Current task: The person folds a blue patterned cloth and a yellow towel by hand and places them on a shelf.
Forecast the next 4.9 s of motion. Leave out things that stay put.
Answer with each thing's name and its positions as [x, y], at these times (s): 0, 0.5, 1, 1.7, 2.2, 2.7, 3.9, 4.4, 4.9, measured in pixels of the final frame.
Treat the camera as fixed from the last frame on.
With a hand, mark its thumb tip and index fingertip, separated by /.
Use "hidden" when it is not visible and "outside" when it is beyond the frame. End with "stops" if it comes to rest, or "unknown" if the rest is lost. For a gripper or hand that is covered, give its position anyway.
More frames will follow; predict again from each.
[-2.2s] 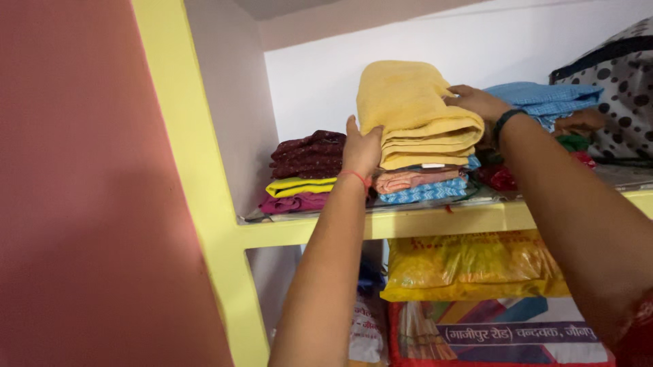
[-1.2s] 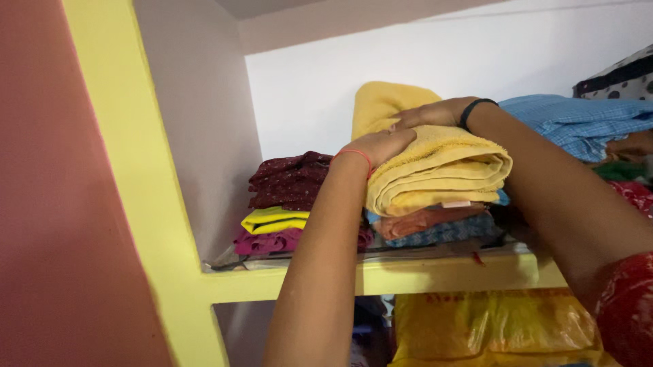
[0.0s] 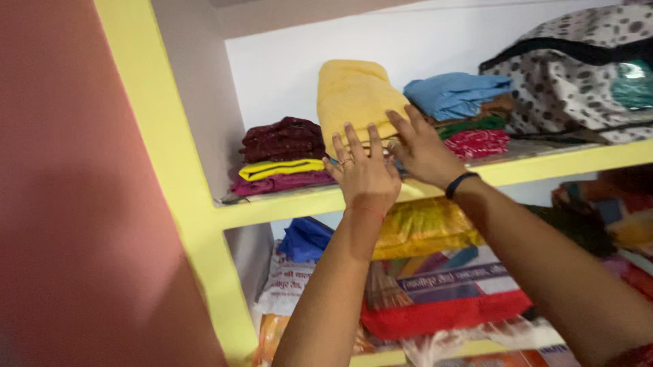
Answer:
left hand: [390, 161]/[371, 126] [495, 258]/[466, 217] outside unknown
right hand: [391, 147]/[390, 113] [499, 269]/[486, 225] outside unknown

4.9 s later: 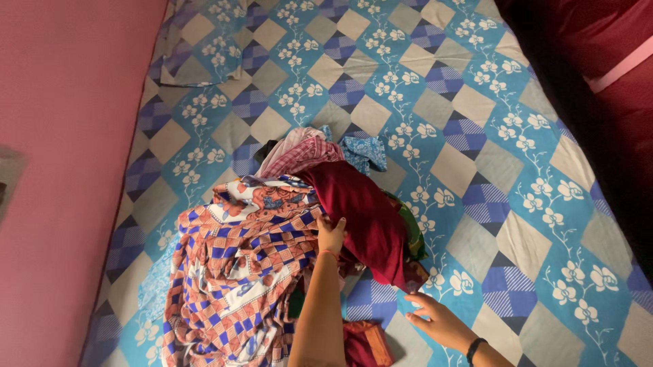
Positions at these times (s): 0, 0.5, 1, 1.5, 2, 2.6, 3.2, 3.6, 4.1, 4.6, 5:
lavender cloth: hidden [255, 201] [297, 257] [360, 338] [419, 341] [459, 300] [459, 340] [433, 340] [427, 331] [437, 326] [446, 319]
maroon cloth with orange border: [365, 216] [355, 236] [427, 305] [500, 351] outside stops
peach and blue checkered cloth: [240, 270] [240, 270] [258, 346] outside stops
left hand: [342, 220]/[327, 213] [429, 317]/[428, 317] [349, 298]/[313, 302] [397, 360]/[372, 356] outside [408, 304]/[406, 304] [358, 233]/[364, 232] [339, 251]/[343, 243] [321, 285]/[324, 293] [298, 296]/[293, 276] [333, 314]/[314, 269]
right hand: [407, 313]/[405, 294] [406, 288]/[408, 252] [529, 278]/[517, 265] [602, 281]/[604, 270] outside/[429, 353] [589, 340]/[528, 305] [578, 301]/[553, 273] [569, 286]/[532, 284] [538, 269]/[538, 251] [581, 263]/[577, 255] [586, 273]/[575, 245]

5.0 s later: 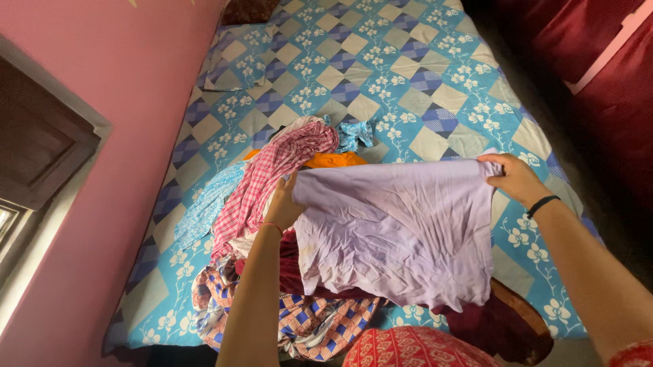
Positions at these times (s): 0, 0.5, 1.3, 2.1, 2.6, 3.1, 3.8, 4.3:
lavender cloth: [396, 230] [401, 223] [387, 277] [420, 232] [414, 233] [501, 188] [399, 265] [401, 270]
left hand: [305, 206]/[293, 172] [288, 183]/[293, 193] [356, 179]/[366, 188] [317, 185]/[312, 163] [340, 170]/[340, 170] [410, 136]/[413, 131] [316, 243]/[319, 232] [322, 267]/[319, 256]
right hand: [488, 182]/[480, 163] [509, 166]/[502, 167] [391, 225]/[386, 231] [546, 189]/[539, 190] [529, 200]/[536, 182] [636, 234]/[644, 235] [446, 332]/[452, 325] [472, 319]/[470, 320]

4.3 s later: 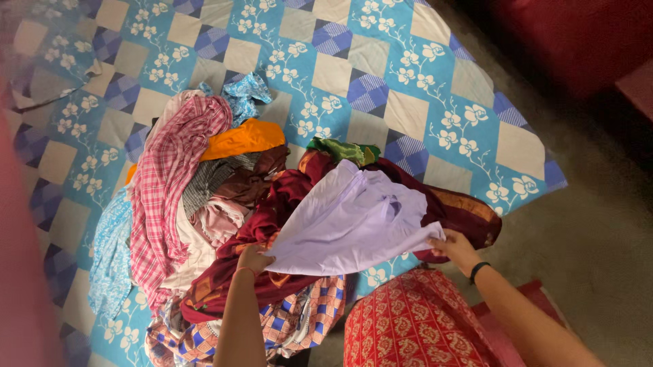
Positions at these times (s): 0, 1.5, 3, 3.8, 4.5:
lavender cloth: [352, 224] [563, 304] outside outside outside
left hand: [274, 259]/[266, 249] [421, 270]/[417, 259] [522, 313]/[511, 297] outside outside
right hand: [430, 241]/[429, 242] outside [571, 363]/[573, 339] [630, 347]/[636, 332] [644, 356]/outside

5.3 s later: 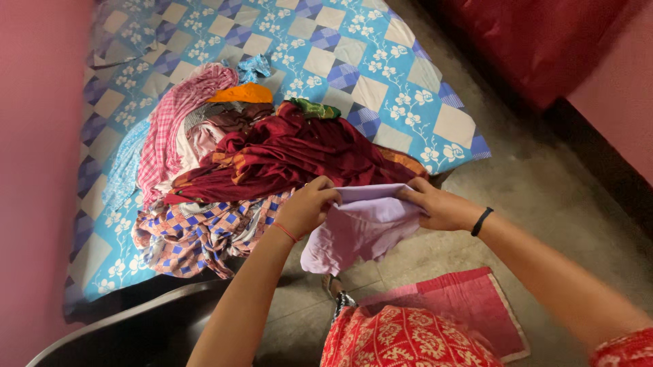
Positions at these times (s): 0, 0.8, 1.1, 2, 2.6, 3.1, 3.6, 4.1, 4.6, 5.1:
lavender cloth: [359, 226] [355, 207] [372, 210] [415, 230] [434, 195] [567, 147] outside outside outside outside
left hand: [327, 206]/[336, 201] [293, 196]/[292, 179] [326, 221]/[329, 203] [378, 179]/[389, 163] [413, 164]/[429, 127] [495, 109]/[515, 96] [624, 186]/[637, 189] outside outside outside
right hand: [422, 220]/[402, 198] [415, 187]/[427, 184] [432, 166]/[443, 159] [470, 216]/[459, 209] [494, 192]/[492, 191] [588, 211]/[598, 200] outside outside outside unknown

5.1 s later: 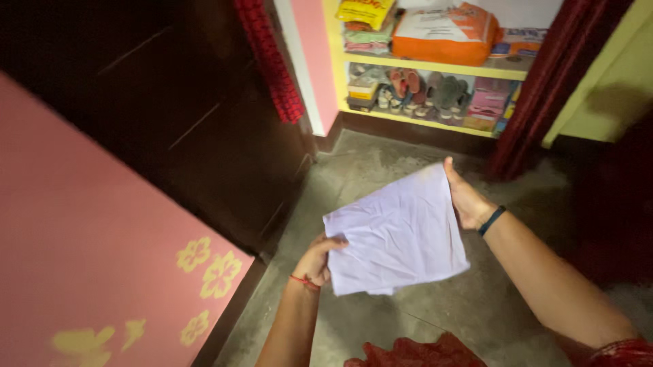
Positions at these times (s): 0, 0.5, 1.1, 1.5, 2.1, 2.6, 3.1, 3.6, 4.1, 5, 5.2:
lavender cloth: [396, 234] [385, 158] [398, 71] [400, 35] [397, 44] [414, 18] outside outside outside outside outside
left hand: [346, 246]/[353, 230] [374, 148]/[381, 138] [422, 91]/[416, 54] [394, 58]/[404, 39] [380, 7]/[381, 19] outside outside outside outside outside outside
right hand: [444, 163]/[414, 185] [427, 154]/[435, 146] [427, 86]/[406, 76] [422, 38]/[403, 32] [441, 18]/[423, 19] [445, 4]/outside outside outside outside outside outside

